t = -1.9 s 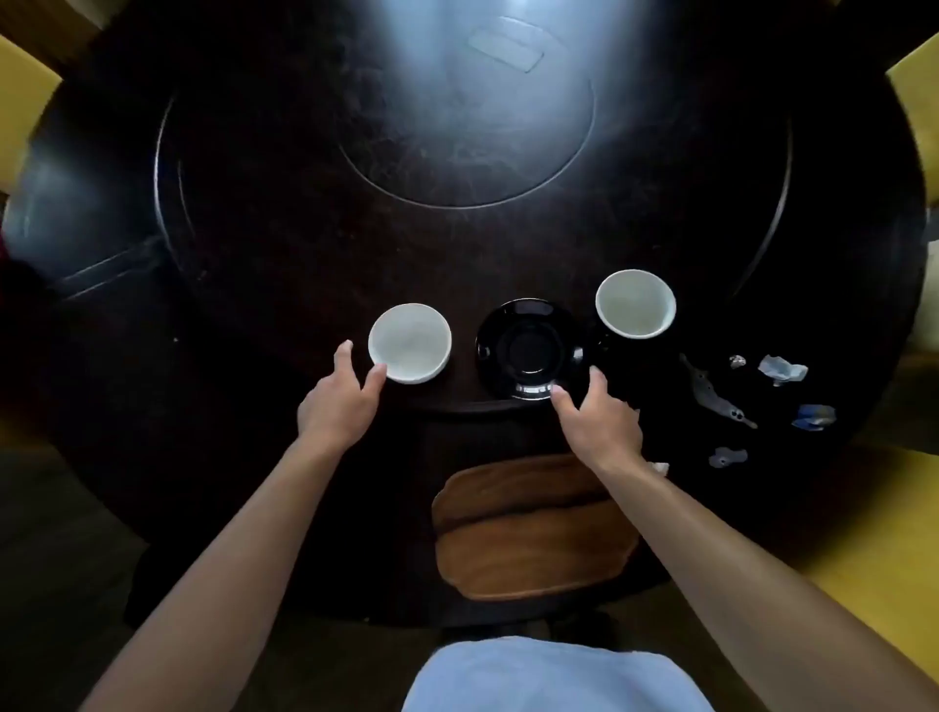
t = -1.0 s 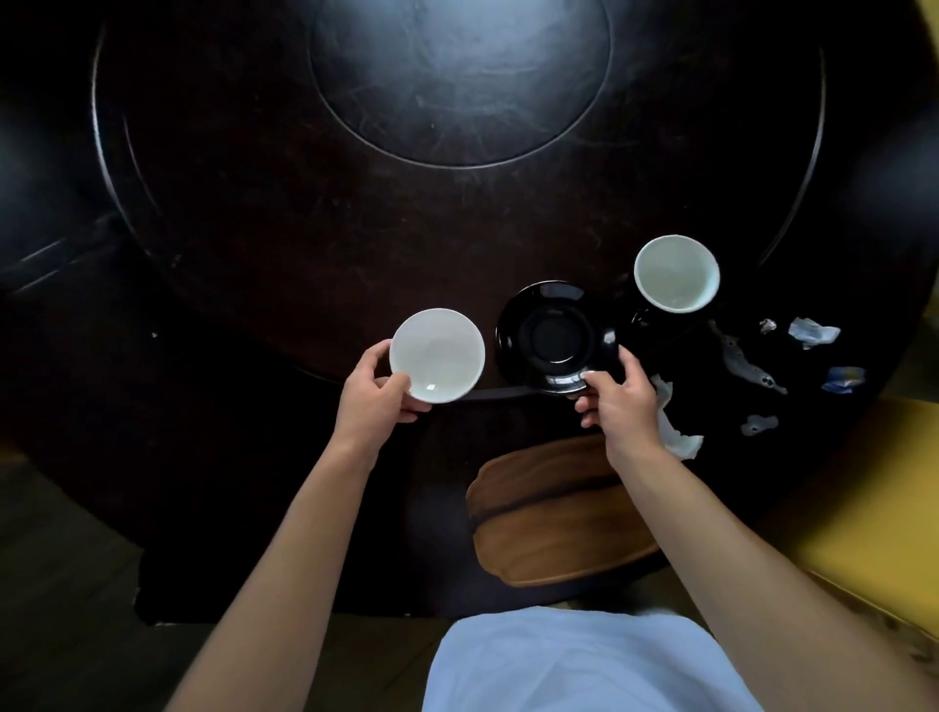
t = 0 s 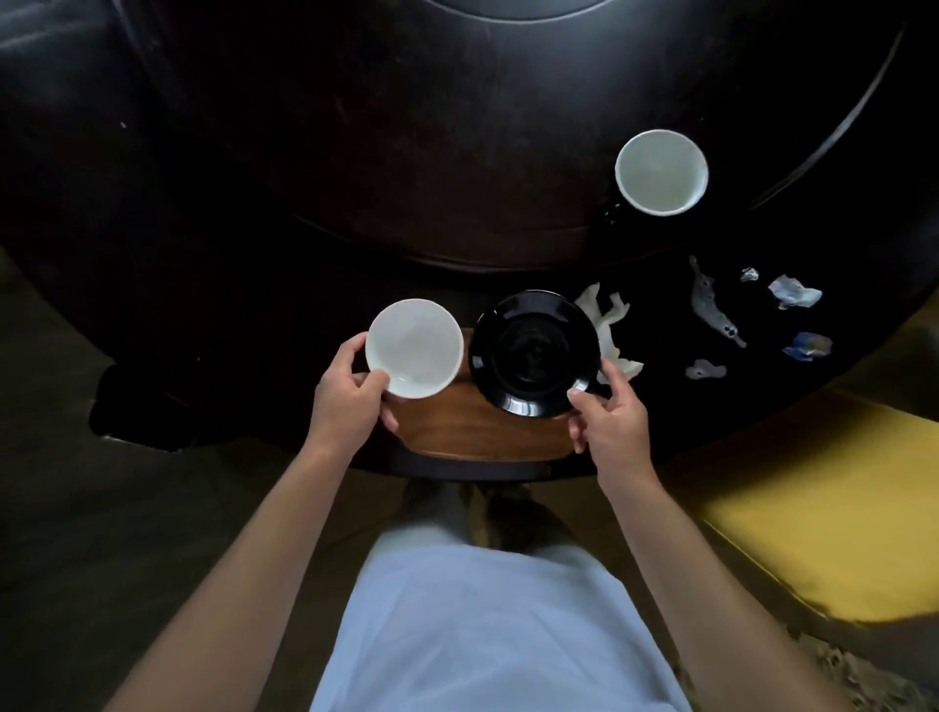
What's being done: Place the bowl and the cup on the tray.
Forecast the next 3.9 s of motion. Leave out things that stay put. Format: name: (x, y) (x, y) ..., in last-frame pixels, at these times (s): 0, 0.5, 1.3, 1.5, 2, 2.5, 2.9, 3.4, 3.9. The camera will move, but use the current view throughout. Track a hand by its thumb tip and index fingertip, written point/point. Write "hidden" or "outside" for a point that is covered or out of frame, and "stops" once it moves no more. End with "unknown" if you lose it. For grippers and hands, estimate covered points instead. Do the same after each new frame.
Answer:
white bowl: (415, 348) (423, 375) (432, 353) stops
black saucer: (534, 354) (547, 370) (553, 357) stops
left hand: (378, 373)/(366, 332) (392, 403)/(379, 364) (403, 379)/(383, 347) (406, 379)/(386, 347) (411, 378)/(387, 349) (454, 240)/(446, 222) (516, 188)/(502, 138) stops
right hand: (570, 389)/(597, 355) (582, 405)/(602, 367) (592, 386)/(609, 359) (595, 385)/(613, 355) (599, 381)/(614, 362) (645, 263)/(646, 251) (622, 215)/(601, 236) (622, 214)/(606, 216) (660, 221)/(633, 230)

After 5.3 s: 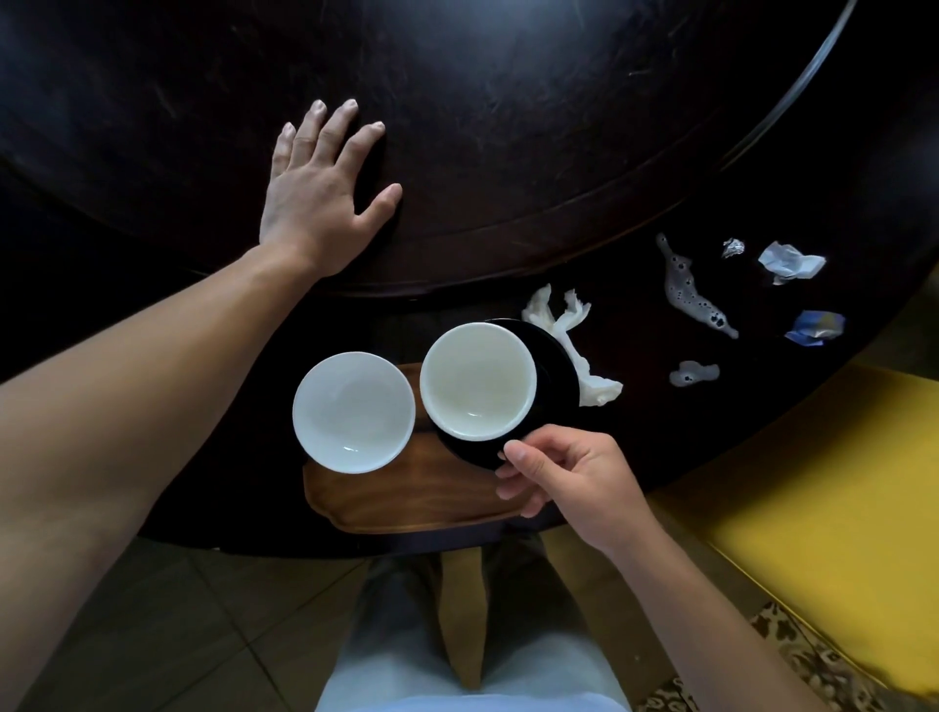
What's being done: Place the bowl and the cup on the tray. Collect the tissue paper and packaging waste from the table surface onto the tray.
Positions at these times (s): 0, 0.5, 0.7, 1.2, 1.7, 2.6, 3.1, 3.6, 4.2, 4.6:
black cup with white interior: (478, 383) (485, 397) (481, 397) (490, 401) stops
long white tissue: (581, 368) (581, 368) (581, 368) (581, 368) (581, 368) (610, 335) (621, 352) (607, 339) (687, 300) (693, 281)
small ragged white tissue: (555, 311) (555, 311) (555, 311) (555, 311) (555, 311) (582, 307) (649, 313) (625, 316) (671, 257) (668, 238)
blue wrapper: (814, 327) (814, 327) (814, 327) (814, 327) (814, 327) (804, 339) (806, 342) (801, 341) (841, 246) (790, 269)
left hand: (394, 184)/(371, 121) (400, 186)/(376, 122) (406, 185)/(382, 123) (506, 241)/(534, 182) (523, 323)/(596, 309) (576, 294)/(576, 286) (629, 318)/(675, 294) (606, 324)/(612, 299) (660, 278)/(666, 242) (660, 264)/(662, 228)
right hand: (511, 444)/(504, 458) (511, 454)/(519, 485) (506, 455)/(517, 485) (617, 418)/(613, 392) (809, 351)/(853, 313) (795, 347)/(815, 324) (801, 352)/(814, 326) (801, 352)/(815, 327) (838, 247)/(824, 263) (790, 285)/(802, 278)

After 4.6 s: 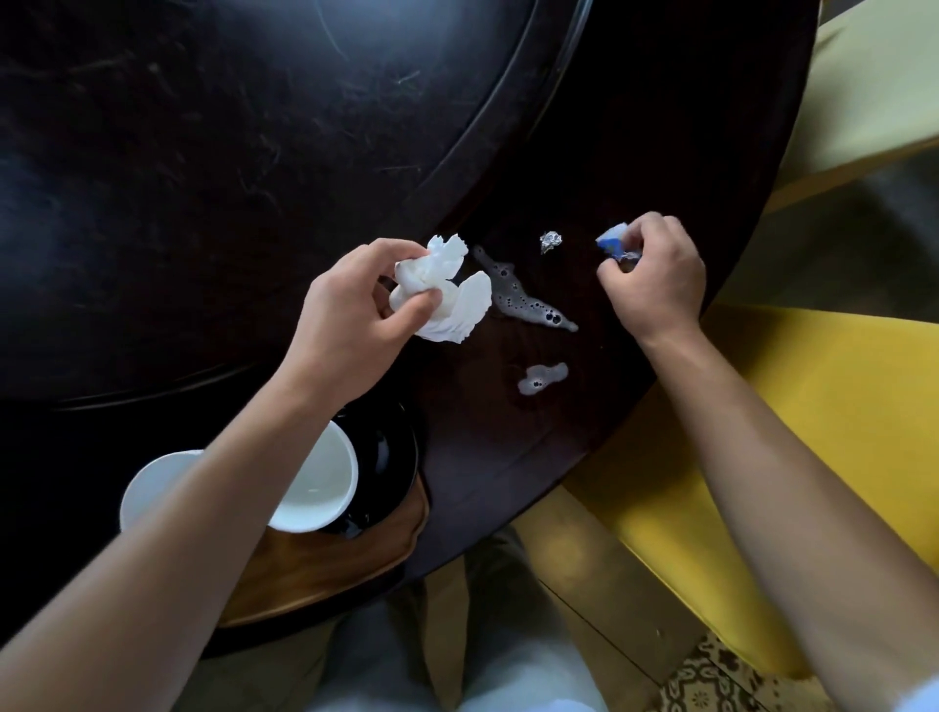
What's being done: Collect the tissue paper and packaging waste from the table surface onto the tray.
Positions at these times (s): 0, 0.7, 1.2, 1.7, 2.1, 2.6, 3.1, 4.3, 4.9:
long white tissue: (456, 305) (427, 308) (411, 305) (330, 333) (236, 400) (17, 638) outside outside (155, 670)
small ragged white tissue: (431, 264) (399, 265) (369, 263) (273, 298) (164, 377) outside outside outside (94, 662)
blue wrapper: (612, 245) (574, 230) (553, 233) (559, 235) (568, 338) (337, 675) outside (307, 624) (276, 558)
pale crumpled wrapper: (619, 239) (572, 257) (555, 259) (554, 275) (558, 377) (353, 679) outside (300, 623) (278, 555)
small foil ball: (550, 241) (550, 241) hidden hidden hidden hidden hidden (291, 611) (269, 537)
left hand: (430, 292)/(424, 255) (403, 294)/(394, 258) (379, 292)/(361, 256) (293, 319)/(269, 287) (191, 397)/(174, 360) (0, 621)/outside outside outside/(110, 685) (123, 664)/(126, 632)
right hand: (614, 262)/(624, 252) (568, 246)/(581, 190) (552, 243)/(551, 219) (542, 240)/(547, 234) (546, 340)/(557, 329) (314, 654)/(346, 616) outside (290, 626)/(306, 613) (255, 562)/(295, 531)

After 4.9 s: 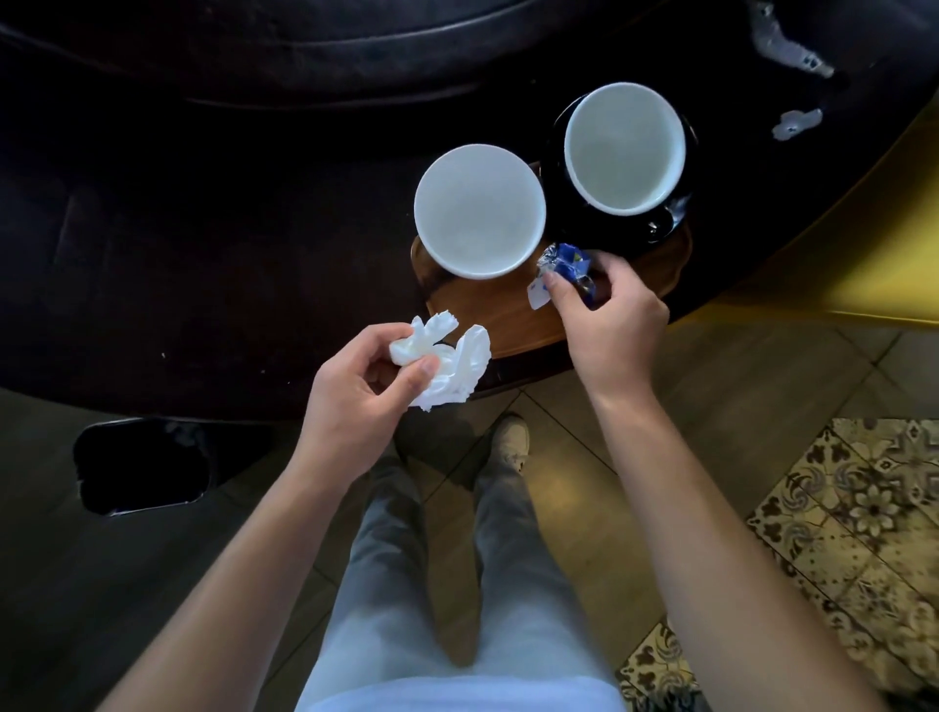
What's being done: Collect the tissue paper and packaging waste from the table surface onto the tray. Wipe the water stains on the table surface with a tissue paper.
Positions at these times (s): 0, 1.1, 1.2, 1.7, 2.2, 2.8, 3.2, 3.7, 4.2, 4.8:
long white tissue: (456, 370) (490, 373) (490, 366) (522, 321) (534, 300) (503, 326) (506, 306) (518, 312) (516, 305) (502, 318)
small ragged white tissue: (423, 338) (472, 321) (484, 322) (465, 321) (466, 310) (485, 292) (498, 289) stops
blue wrapper: (571, 266) (584, 287) stops
pale crumpled wrapper: (540, 289) (559, 272) stops
left hand: (429, 358)/(421, 335) (486, 347)/(466, 310) (491, 352)/(473, 309) (470, 357)/(447, 283) (455, 328)/(447, 306) (445, 329)/(429, 307) (455, 315)/(438, 301) (387, 224)/(380, 206) outside outside
right hand: (555, 265)/(582, 247) (485, 381)/(501, 315) (487, 376)/(502, 327) (550, 329)/(554, 318) (557, 326)/(569, 310) (548, 325)/(553, 310) (556, 333)/(561, 300) (611, 333)/(637, 286) (535, 313)/(588, 281) (507, 324)/(555, 308)

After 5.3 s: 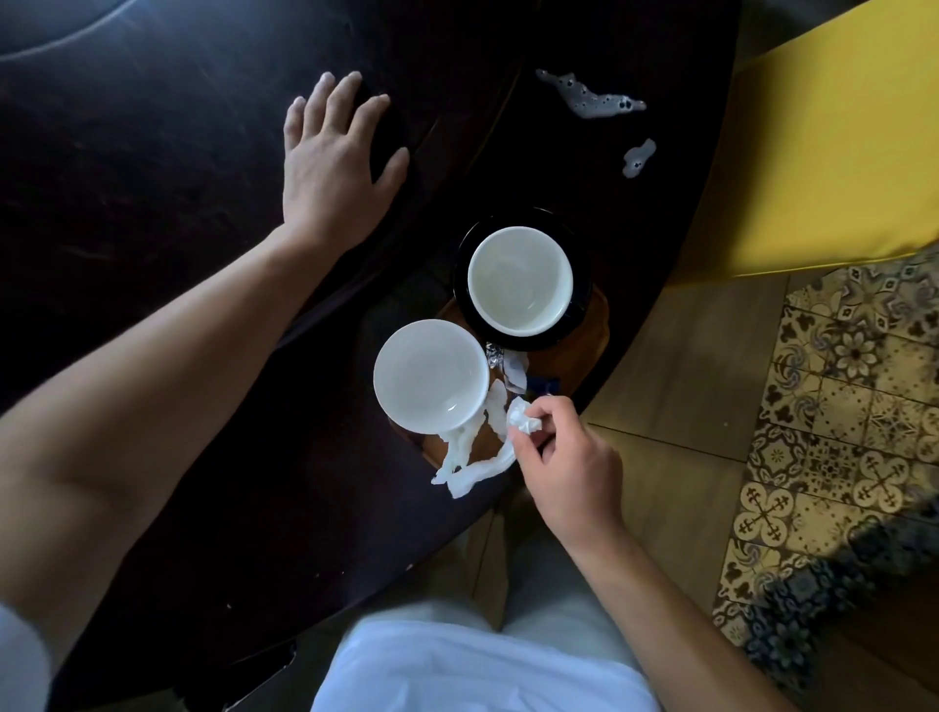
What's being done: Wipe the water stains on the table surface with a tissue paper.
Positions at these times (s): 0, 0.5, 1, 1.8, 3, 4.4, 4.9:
long white tissue: (497, 454) (528, 419) (683, 294) (701, 63) (669, 62) (582, 59) (613, 122)
left hand: (399, 147)/(373, 91) (400, 147)/(375, 92) (399, 151)/(373, 93) (458, 37)/(436, 2) (458, 28)/outside (440, 78)/(399, 24) (442, 71)/(399, 20)
right hand: (515, 431)/(533, 418) (579, 380)/(603, 393) (715, 248)/(705, 213) (714, 59)/(714, 36) (671, 69)/(676, 60) (578, 57)/(578, 55) (611, 126)/(616, 119)

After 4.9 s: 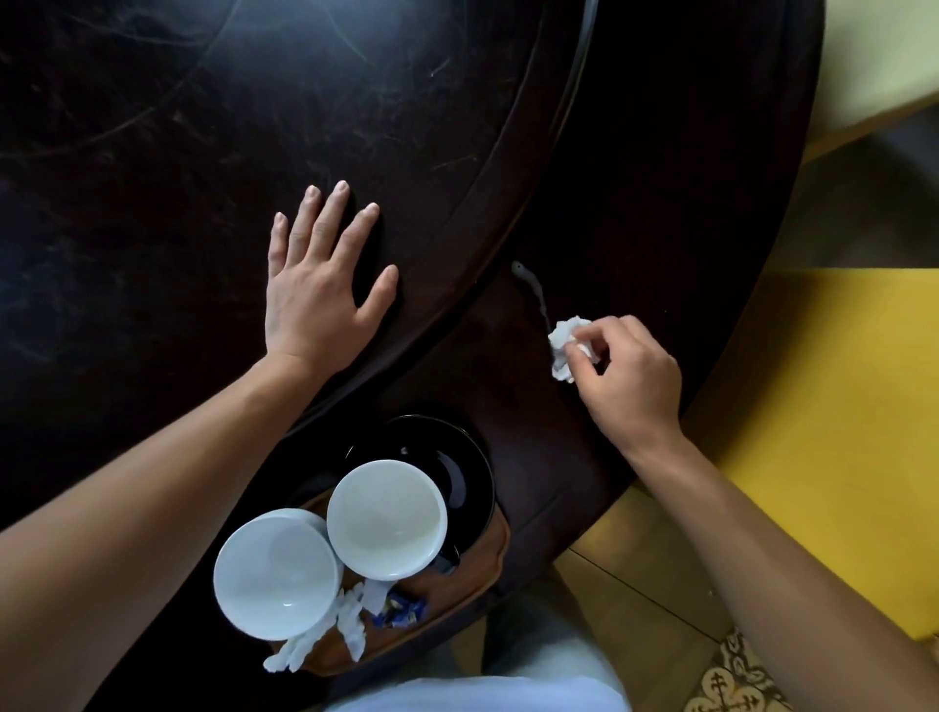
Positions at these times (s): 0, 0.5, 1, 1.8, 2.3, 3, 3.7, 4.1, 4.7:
long white tissue: (571, 348) (526, 257) (536, 359) (598, 411) (593, 340) (592, 346) (590, 377) (634, 314) (652, 312)
left hand: (388, 262)/(362, 200) (388, 262)/(365, 201) (389, 262)/(365, 200) (439, 295)/(436, 234) (448, 278)/(442, 221) stops
right hand: (573, 345)/(582, 339) (530, 259)/(528, 241) (543, 362)/(537, 349) (604, 418)/(613, 406) (601, 341)/(599, 322) (610, 345)/(599, 340) (602, 382)/(604, 370) (658, 303)/(652, 288) (680, 293)/(674, 280)

